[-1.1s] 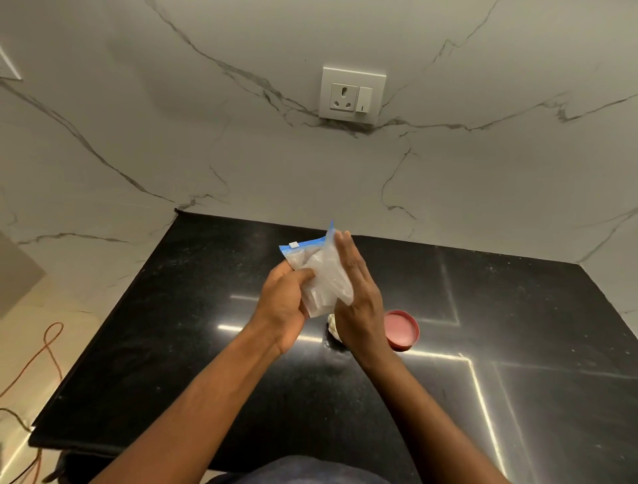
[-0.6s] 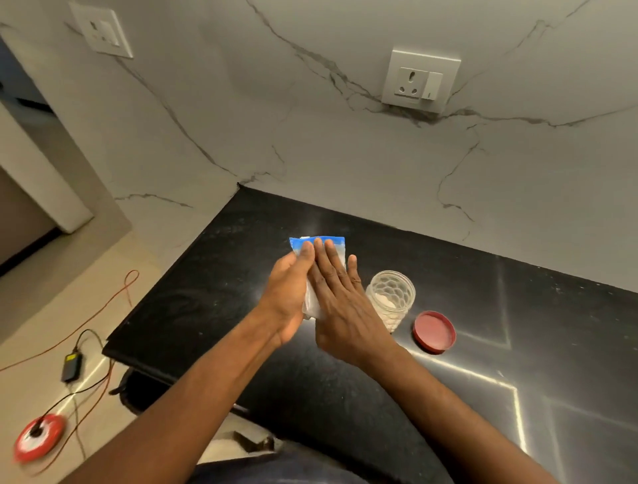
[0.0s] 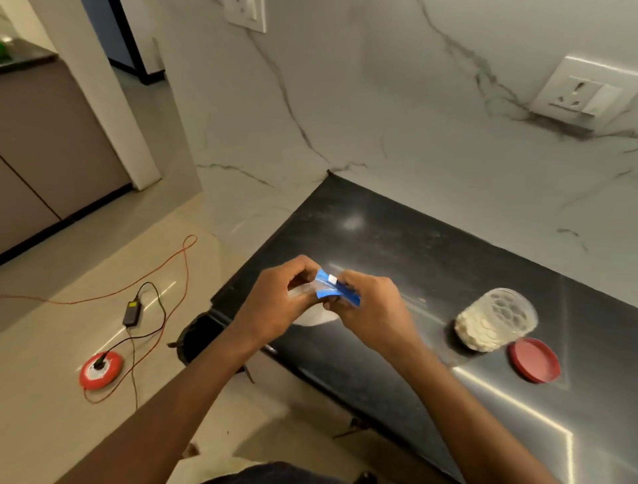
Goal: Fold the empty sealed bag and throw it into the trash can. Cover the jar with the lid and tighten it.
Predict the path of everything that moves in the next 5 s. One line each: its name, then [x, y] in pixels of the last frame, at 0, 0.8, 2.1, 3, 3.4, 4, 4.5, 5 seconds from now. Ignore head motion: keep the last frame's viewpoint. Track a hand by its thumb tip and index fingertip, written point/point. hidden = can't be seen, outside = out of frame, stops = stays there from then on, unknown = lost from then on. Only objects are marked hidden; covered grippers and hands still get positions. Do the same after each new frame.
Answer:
clear zip bag with blue seal: [321, 297] [185, 319] [93, 326] hidden hidden hidden hidden hidden
red round jar lid: [534, 360] [534, 360] [534, 360] [534, 360] [520, 356] [515, 307] [507, 305] [504, 309]
left hand: [330, 291]/[323, 279] [146, 319]/[146, 312] [116, 287]/[119, 277] [489, 357]/[461, 301] [519, 359]/[490, 298] [518, 349]/[498, 298] [512, 349]/[492, 299] [513, 349]/[490, 285]
right hand: [324, 298]/[332, 295] [184, 324]/[195, 325] [146, 271]/[155, 261] [529, 366]/[529, 366] [514, 370]/[508, 335] [504, 328]/[526, 322] [494, 315]/[504, 286] [504, 333]/[485, 282]

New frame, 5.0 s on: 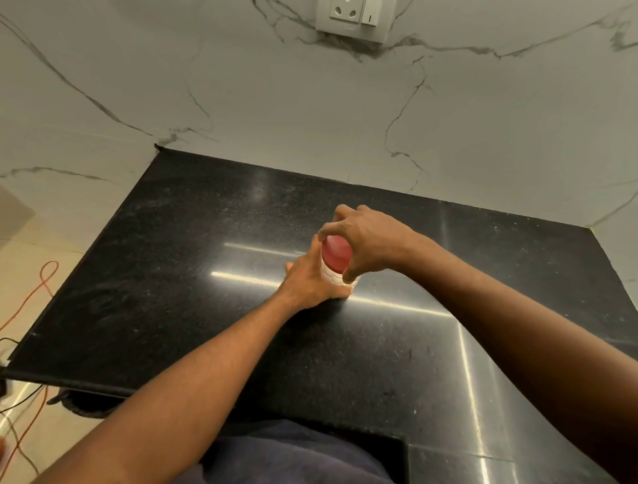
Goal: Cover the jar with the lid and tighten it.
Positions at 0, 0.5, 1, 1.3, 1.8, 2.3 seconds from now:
left hand: [358, 288]/[331, 231] [357, 287]/[332, 237] [356, 288]/[333, 240] [355, 288]/[332, 241] [356, 288]/[331, 241] [355, 290]/[330, 248]
right hand: [343, 278]/[318, 232] [336, 275]/[325, 233] [338, 272]/[330, 239] [338, 275]/[319, 242] [332, 276]/[321, 238] [332, 273]/[331, 231]

